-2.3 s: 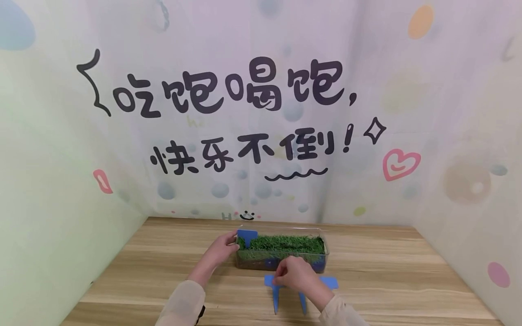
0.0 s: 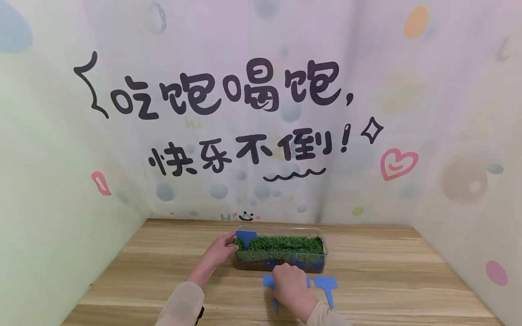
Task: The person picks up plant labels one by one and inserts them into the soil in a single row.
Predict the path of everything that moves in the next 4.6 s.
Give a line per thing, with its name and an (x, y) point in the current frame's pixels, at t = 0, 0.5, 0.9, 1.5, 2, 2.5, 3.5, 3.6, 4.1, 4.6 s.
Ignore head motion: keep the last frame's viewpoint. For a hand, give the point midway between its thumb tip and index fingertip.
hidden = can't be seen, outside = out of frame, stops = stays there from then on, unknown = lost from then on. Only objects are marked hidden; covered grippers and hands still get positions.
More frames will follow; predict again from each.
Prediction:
blue T-shaped plant label: (272, 284) (272, 283) (272, 283) (269, 286) (267, 286) (265, 277) (266, 250) (267, 249) (268, 239) (268, 231)
right hand: (274, 294) (277, 292) (279, 292) (281, 289) (279, 288) (272, 284) (268, 258) (269, 257) (270, 249) (269, 241)

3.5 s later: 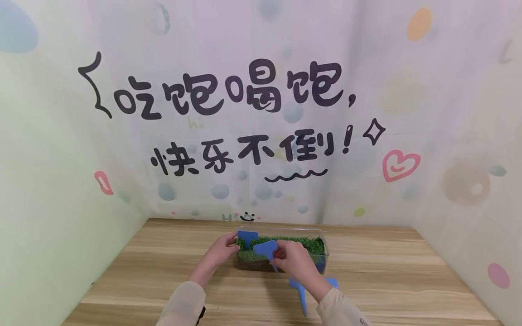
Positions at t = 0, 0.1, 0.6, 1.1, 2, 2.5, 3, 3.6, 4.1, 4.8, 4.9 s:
blue T-shaped plant label: (268, 251) (268, 250) (270, 239) (270, 231) (269, 230) (268, 230) (267, 230) (268, 233) (268, 235) (269, 239) (269, 239)
right hand: (270, 258) (270, 257) (272, 249) (270, 241) (269, 237) (271, 237) (271, 238) (268, 237) (269, 239) stops

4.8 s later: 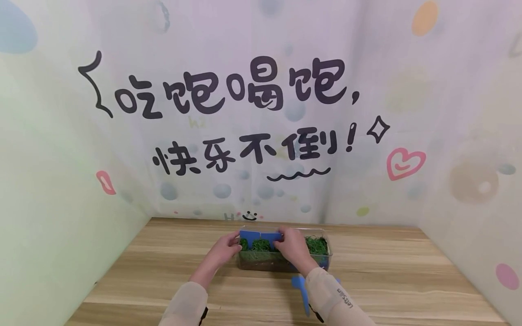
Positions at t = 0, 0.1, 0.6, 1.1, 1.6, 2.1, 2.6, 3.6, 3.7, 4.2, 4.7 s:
right hand: (272, 241) (272, 241) (273, 241) (272, 242) (272, 239) (276, 239) (279, 239) (284, 240) (285, 240) (288, 240) (290, 239)

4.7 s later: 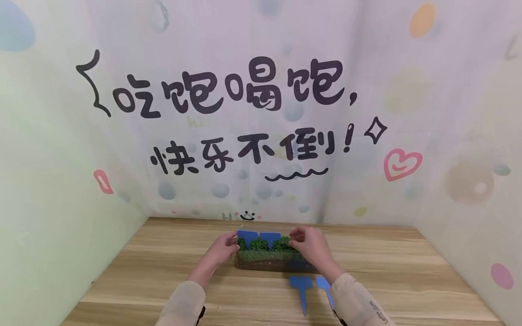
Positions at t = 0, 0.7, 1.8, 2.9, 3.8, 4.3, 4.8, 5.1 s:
right hand: (288, 239) (289, 239) (294, 246) (298, 258) (299, 273) (300, 280) (302, 285) (302, 287)

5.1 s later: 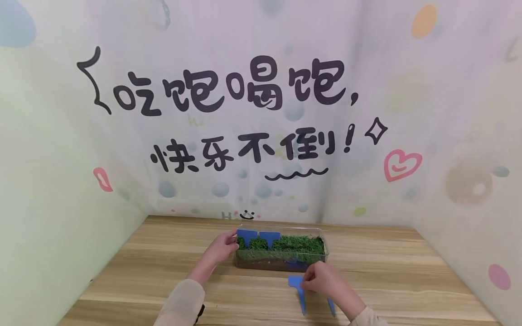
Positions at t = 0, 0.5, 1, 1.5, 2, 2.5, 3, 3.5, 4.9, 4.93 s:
blue T-shaped plant label: (299, 285) (299, 285) (297, 284) (293, 284) (290, 282) (290, 273) (292, 260) (293, 249) (292, 228) (292, 228)
right hand: (301, 287) (303, 291) (299, 293) (303, 285) (299, 292) (296, 283) (296, 271) (294, 260) (291, 234) (291, 234)

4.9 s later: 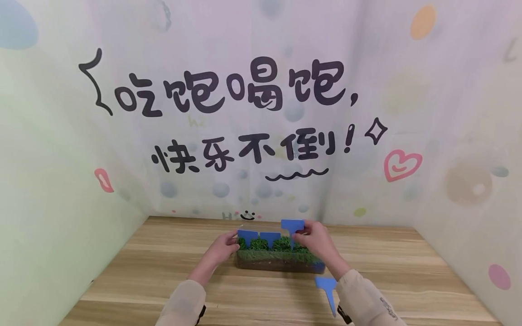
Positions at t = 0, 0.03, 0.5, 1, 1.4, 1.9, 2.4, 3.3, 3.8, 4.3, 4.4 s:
right hand: (292, 234) (292, 234) (291, 233) (292, 236) (292, 238) (292, 240) (293, 241) (295, 244) stops

